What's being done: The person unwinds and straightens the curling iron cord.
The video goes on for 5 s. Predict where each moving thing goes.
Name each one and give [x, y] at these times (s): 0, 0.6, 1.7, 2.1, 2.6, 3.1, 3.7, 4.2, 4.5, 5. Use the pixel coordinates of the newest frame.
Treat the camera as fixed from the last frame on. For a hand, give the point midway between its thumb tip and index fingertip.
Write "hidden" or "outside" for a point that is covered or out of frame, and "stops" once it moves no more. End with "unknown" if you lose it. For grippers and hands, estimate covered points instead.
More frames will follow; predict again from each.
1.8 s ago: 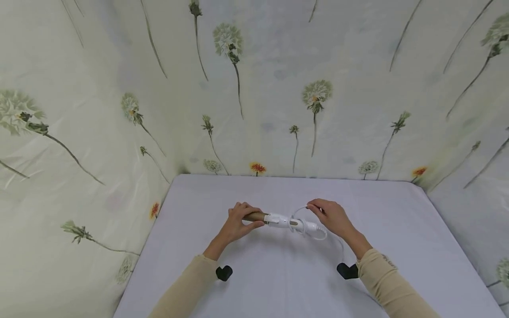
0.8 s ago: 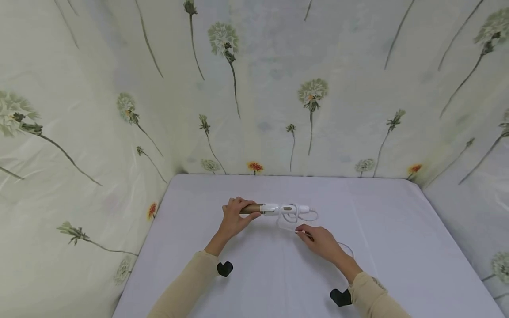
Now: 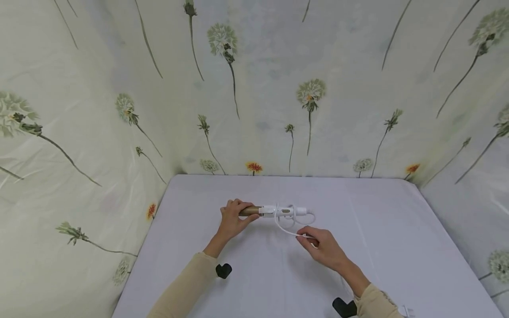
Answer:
white and gold curling iron with cord: [273, 211] [276, 219] [275, 215] [277, 214] [275, 207] [273, 208] [273, 212] [271, 217] [272, 220] [273, 224]
left hand: [266, 209] [270, 216] [268, 212] [270, 211] [268, 206] [266, 207] [267, 210] [266, 214] [266, 217] [267, 220]
right hand: [305, 236] [315, 211] [314, 222] [310, 233] [303, 239] [300, 244] [309, 226] [311, 216] [313, 212] [317, 208]

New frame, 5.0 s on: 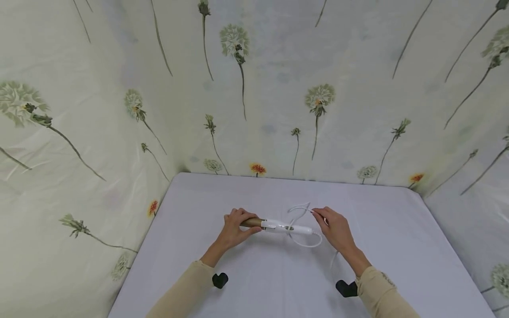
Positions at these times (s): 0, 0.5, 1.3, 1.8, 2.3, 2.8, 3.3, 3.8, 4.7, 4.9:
white and gold curling iron with cord: [275, 226] [276, 227] [274, 216] [273, 207] [271, 202] [277, 206] [279, 208] [278, 207] [276, 212] [274, 216]
left hand: [270, 222] [270, 222] [268, 214] [266, 207] [265, 203] [269, 206] [273, 206] [272, 205] [269, 208] [268, 212]
right hand: [320, 212] [317, 223] [313, 240] [311, 251] [317, 245] [304, 225] [302, 237] [301, 243] [312, 226] [317, 216]

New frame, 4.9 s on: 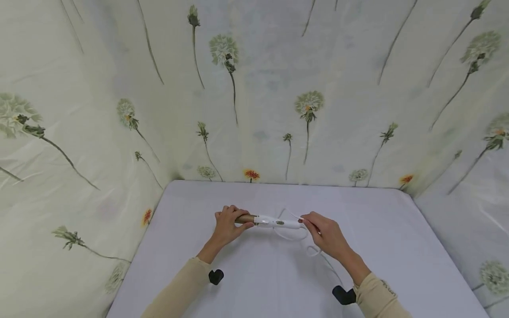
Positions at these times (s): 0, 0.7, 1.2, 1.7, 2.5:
white and gold curling iron with cord: [267, 221] [264, 224] [268, 211] stops
left hand: [262, 217] [260, 220] [263, 209] [265, 207] [267, 208]
right hand: [310, 220] [316, 214] [307, 240] [294, 260] [294, 255]

